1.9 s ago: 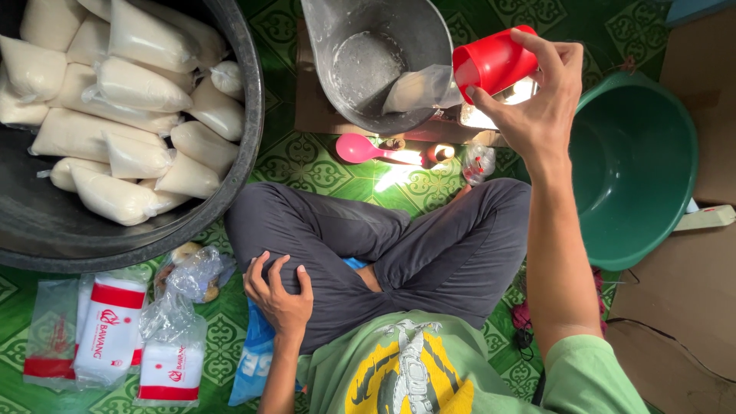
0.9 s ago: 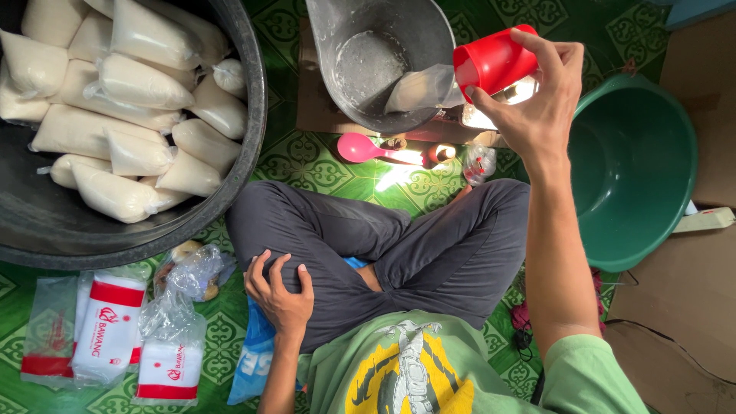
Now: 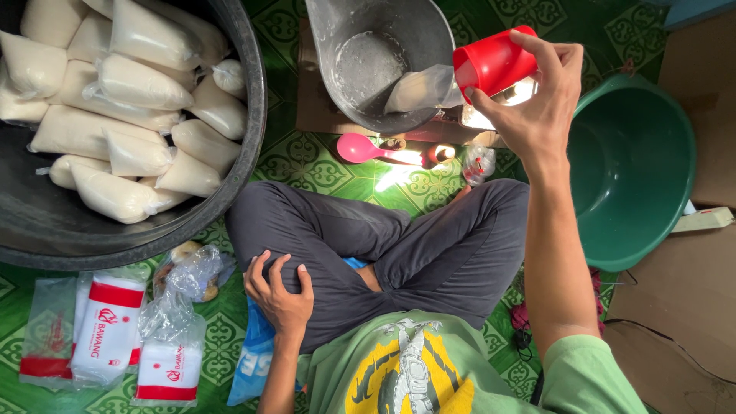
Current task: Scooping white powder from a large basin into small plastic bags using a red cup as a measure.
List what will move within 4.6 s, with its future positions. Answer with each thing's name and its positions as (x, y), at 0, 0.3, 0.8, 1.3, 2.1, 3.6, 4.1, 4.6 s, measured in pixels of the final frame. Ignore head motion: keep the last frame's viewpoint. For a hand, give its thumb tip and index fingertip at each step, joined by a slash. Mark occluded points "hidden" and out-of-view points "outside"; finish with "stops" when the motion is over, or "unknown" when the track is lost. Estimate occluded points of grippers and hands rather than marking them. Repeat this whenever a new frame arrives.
right hand: (473, 92)/(515, 35) (471, 92)/(512, 35) (470, 92)/(510, 34) (495, 87)/(531, 33) (471, 88)/(510, 32) (484, 88)/(520, 34) (469, 87)/(510, 33) (468, 87)/(505, 31)

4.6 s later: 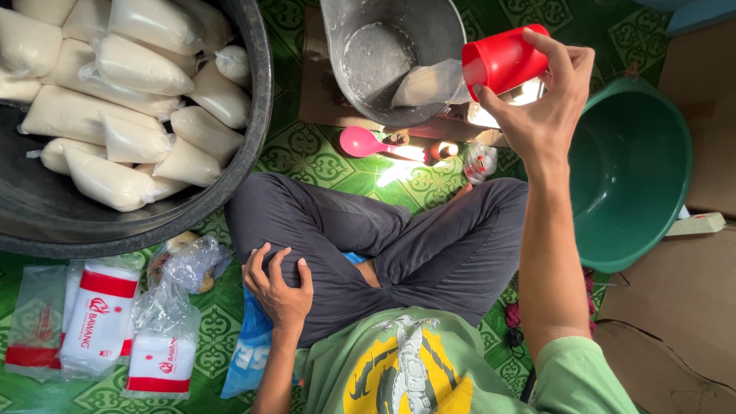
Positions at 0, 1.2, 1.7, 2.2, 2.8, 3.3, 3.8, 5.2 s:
red plastic cup: (505, 62) (506, 62) (504, 63) (515, 64) (508, 61) (515, 67) (513, 65) (522, 69)
right hand: (482, 88)/(525, 35) (482, 91)/(526, 36) (483, 90)/(528, 35) (496, 91)/(541, 36) (480, 90)/(525, 34) (518, 90)/(550, 33) (488, 92)/(533, 38) (531, 91)/(558, 38)

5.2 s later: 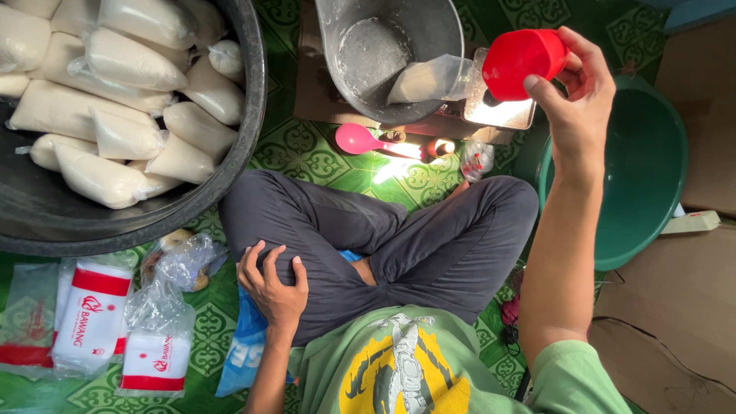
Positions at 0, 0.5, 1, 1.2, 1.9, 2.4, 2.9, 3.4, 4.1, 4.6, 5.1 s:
red plastic cup: (522, 64) (505, 61) (502, 61) (506, 64) (517, 64) (503, 62) (519, 71) (614, 161) (612, 226) (653, 235) (626, 229)
left hand: (295, 261)/(282, 248) (296, 260)/(282, 248) (296, 261)/(282, 249) (295, 261)/(281, 248) (295, 260)/(281, 248) (295, 261)/(281, 248) (293, 259)/(280, 247) (297, 261)/(289, 250) (438, 247)/(443, 230) (545, 255)/(559, 242) (528, 257)/(540, 241)
right hand: (530, 87)/(559, 33) (480, 93)/(526, 35) (475, 93)/(518, 36) (486, 93)/(531, 36) (496, 91)/(545, 36) (474, 93)/(519, 39) (519, 92)/(560, 44) (630, 183)/(638, 150) (598, 233)/(633, 227) (630, 236)/(677, 237) (628, 236)/(646, 227)

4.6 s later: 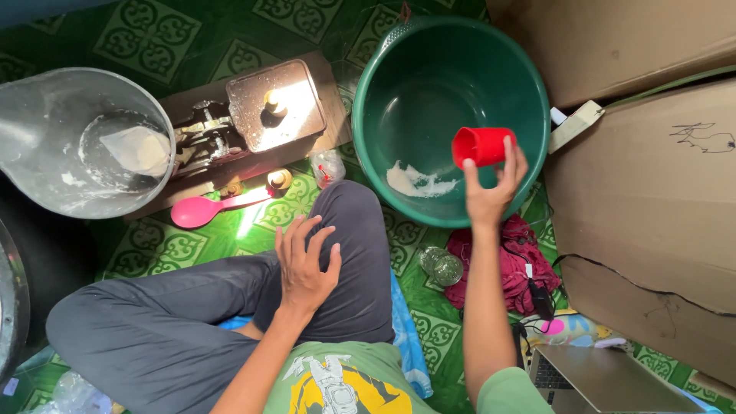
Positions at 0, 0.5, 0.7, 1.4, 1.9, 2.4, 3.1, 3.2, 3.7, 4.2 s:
red plastic cup: (482, 147) (456, 155) (438, 166) (194, 349) (103, 370) (69, 362) outside outside (343, 198) (379, 183)
pink plastic scoop: (209, 208) (209, 208) (209, 208) (209, 208) (209, 208) (200, 211) (195, 254) (238, 262) (417, 259) (429, 214)
left hand: (335, 244)/(332, 226) (319, 255)/(313, 235) (328, 255)/(319, 232) (220, 361)/(171, 323) (138, 369)/(57, 362) (110, 359)/(13, 359) (23, 381)/outside (42, 358)/outside (355, 208)/(324, 172) (389, 196)/(370, 161)
right hand: (462, 161)/(506, 137) (458, 162)/(479, 140) (453, 169)/(453, 142) (189, 333)/(187, 293) (223, 225)/(211, 213) (230, 216)/(220, 203) (210, 237)/(217, 240) (240, 235)/(241, 236) (422, 243)/(449, 200) (437, 237)/(426, 203)

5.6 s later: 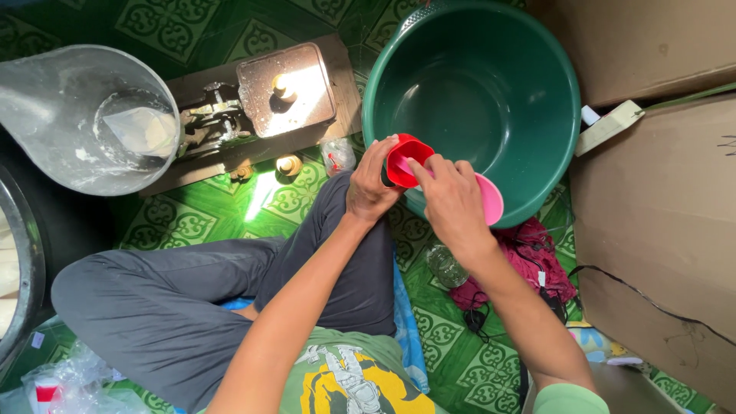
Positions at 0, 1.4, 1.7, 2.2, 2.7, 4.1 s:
pink plastic scoop: (483, 198) (487, 201) (487, 205) (483, 208) (484, 209) (420, 161)
right hand: (441, 186)/(411, 159) (438, 187)/(416, 157) (432, 182)/(419, 156) (428, 187)/(416, 158) (432, 185)/(425, 156) (436, 191)/(427, 162)

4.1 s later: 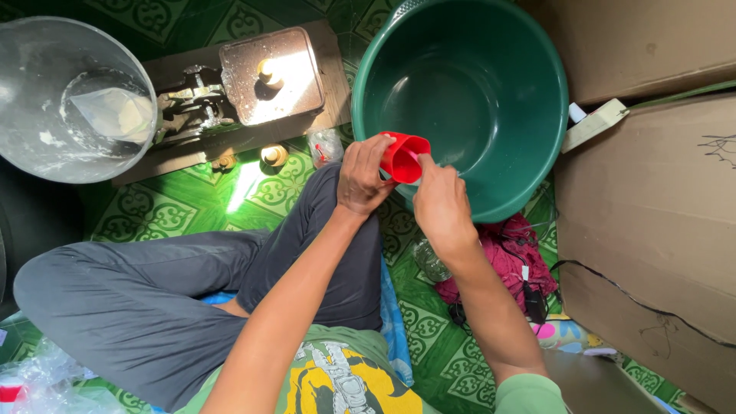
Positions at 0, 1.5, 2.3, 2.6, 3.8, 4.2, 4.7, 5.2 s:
pink plastic scoop: (415, 158) (499, 191) (482, 191) (495, 193) (492, 194) (488, 196) (481, 198) (471, 200)
right hand: (431, 189)/(422, 160) (446, 200)/(424, 164) (429, 188)/(413, 170) (445, 204)/(421, 184) (441, 199)/(416, 164) (436, 193)/(408, 165) (429, 189)/(400, 166) (423, 194)/(396, 157)

